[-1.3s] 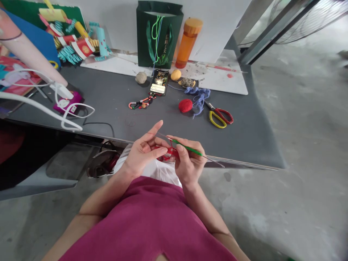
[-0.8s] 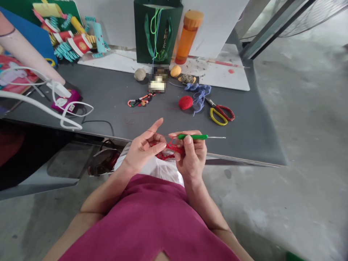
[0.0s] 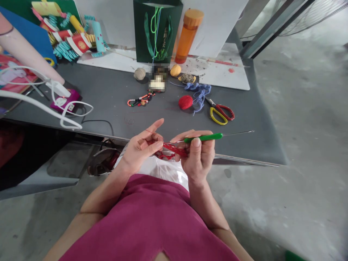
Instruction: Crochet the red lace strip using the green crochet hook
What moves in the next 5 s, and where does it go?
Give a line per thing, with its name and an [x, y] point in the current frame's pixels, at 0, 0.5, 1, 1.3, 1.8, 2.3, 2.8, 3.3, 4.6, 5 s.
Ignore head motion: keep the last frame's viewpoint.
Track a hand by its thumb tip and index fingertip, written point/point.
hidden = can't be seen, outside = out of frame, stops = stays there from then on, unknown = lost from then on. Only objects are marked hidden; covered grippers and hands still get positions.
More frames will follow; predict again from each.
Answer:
green crochet hook: [203, 138] [201, 152] [193, 149] [200, 138] [183, 149] [200, 141] [189, 144] [195, 144] [189, 134] [189, 134]
red lace strip: [173, 149] [172, 149] [170, 149] [172, 149] [164, 150] [169, 149] [168, 152] [168, 152] [170, 146] [170, 147]
left hand: [165, 142]/[165, 121] [166, 142]/[162, 119] [164, 143]/[166, 125] [164, 145]/[165, 126] [167, 142]/[164, 120] [164, 143]/[164, 124] [168, 145]/[166, 125] [164, 144]/[163, 123] [162, 140]/[159, 118] [163, 150]/[162, 119]
right hand: [194, 138]/[188, 141] [181, 150]/[178, 145] [179, 147]/[178, 143] [192, 138]/[186, 138] [171, 146]/[170, 143] [191, 139]/[185, 140] [175, 143]/[173, 141] [182, 142]/[178, 142] [182, 132]/[178, 134] [182, 132]/[177, 134]

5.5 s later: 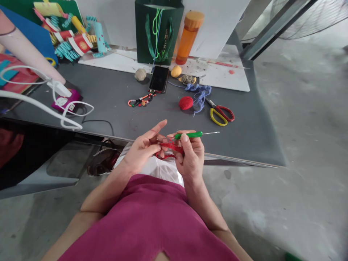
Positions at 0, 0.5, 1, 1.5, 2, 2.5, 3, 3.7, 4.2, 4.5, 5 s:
green crochet hook: [189, 135] [188, 140] [189, 143] [191, 139] [191, 137] [194, 135] [195, 134] [195, 136] stops
left hand: [166, 147]/[169, 121] [169, 145]/[151, 111] [168, 144]/[160, 114] [162, 142]/[159, 115] [164, 141]/[163, 118] [163, 141]/[163, 117] [162, 141]/[164, 119] [162, 142]/[164, 119] [160, 144]/[163, 121] stops
right hand: [182, 133]/[178, 134] [176, 138]/[174, 138] [180, 139]/[179, 141] [183, 135]/[181, 137] [184, 134]/[182, 137] [188, 132]/[183, 136] [189, 131]/[184, 137] [188, 133]/[183, 138] [188, 133]/[183, 139] stops

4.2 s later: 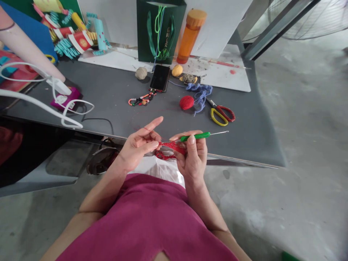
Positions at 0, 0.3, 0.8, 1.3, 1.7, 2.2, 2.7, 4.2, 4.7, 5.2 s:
left hand: [161, 144]/[164, 120] [161, 144]/[164, 121] [160, 144]/[163, 122] [153, 132]/[163, 122] [159, 142]/[160, 119] [159, 135]/[165, 128] [160, 143]/[161, 121] [159, 145]/[163, 124] stops
right hand: [189, 133]/[184, 139] [189, 134]/[184, 139] [189, 136]/[183, 140] [188, 140]/[183, 143] [188, 139]/[184, 141] [188, 138]/[183, 142] [189, 136]/[185, 140] [196, 129]/[189, 136] [195, 130]/[190, 137] [193, 131]/[189, 138]

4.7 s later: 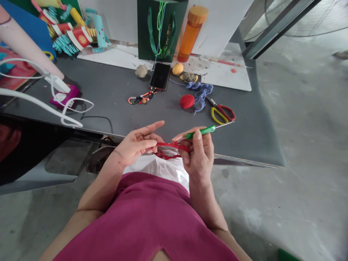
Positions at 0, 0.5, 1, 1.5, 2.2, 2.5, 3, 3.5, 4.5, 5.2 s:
green crochet hook: [201, 132] [200, 132] [200, 135] [200, 139] [201, 146] [190, 158] [199, 155] [202, 152] [191, 159] [194, 153]
red lace strip: [173, 146] [173, 146] [173, 146] [173, 147] [172, 149] [166, 148] [169, 145] [170, 144] [167, 148] [171, 146]
left hand: [159, 144]/[164, 124] [159, 144]/[165, 123] [160, 144]/[165, 123] [159, 144]/[164, 124] [159, 144]/[164, 124] [161, 138]/[161, 121] [162, 140]/[160, 119] [159, 143]/[159, 120] [165, 140]/[157, 112] [165, 143]/[153, 111]
right hand: [195, 129]/[190, 136] [194, 130]/[189, 137] [192, 132]/[188, 138] [189, 137]/[185, 141] [185, 145]/[181, 146] [174, 153]/[168, 149] [179, 150]/[175, 146] [182, 148]/[180, 144] [173, 149]/[168, 147] [176, 149]/[175, 144]

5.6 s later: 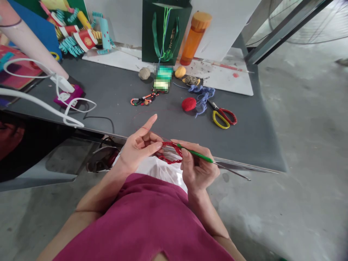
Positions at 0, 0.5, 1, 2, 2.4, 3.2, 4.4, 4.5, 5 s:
green crochet hook: [197, 154] [199, 152] [201, 150] [202, 148] [201, 148] [202, 148] [202, 148] [201, 148] [192, 153]
right hand: [181, 150]/[178, 145] [185, 148]/[181, 144] [186, 145]/[182, 143] [186, 145]/[182, 143] [187, 144]/[182, 143] [187, 144]/[183, 143] [187, 144]/[183, 144] [186, 145]/[182, 145] [177, 149]/[174, 145]

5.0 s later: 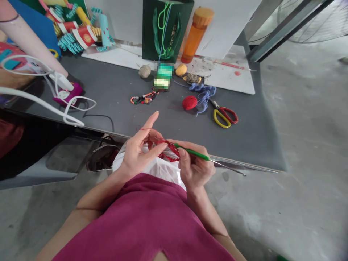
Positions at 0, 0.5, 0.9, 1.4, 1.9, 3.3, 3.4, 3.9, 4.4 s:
green crochet hook: [193, 152] [191, 148] [189, 145] [173, 128] [155, 114] [110, 95] [132, 103] [186, 146] [198, 147]
red lace strip: [170, 147] [170, 147] [170, 149] [165, 140] [162, 136] [156, 131] [160, 136] [166, 149] [171, 149]
left hand: [167, 144]/[162, 113] [164, 141]/[161, 113] [167, 138]/[167, 117] [152, 129]/[151, 109] [141, 119]/[138, 104] [110, 106]/[102, 95] [125, 113]/[120, 102] [163, 139]/[164, 119] [166, 144]/[165, 120]
right hand: [178, 148]/[174, 144] [177, 146]/[172, 142] [175, 142]/[172, 141] [174, 140]/[173, 136] [177, 139]/[177, 136] [192, 135]/[193, 134] [185, 136]/[186, 133] [171, 145]/[167, 143] [181, 144]/[180, 143]

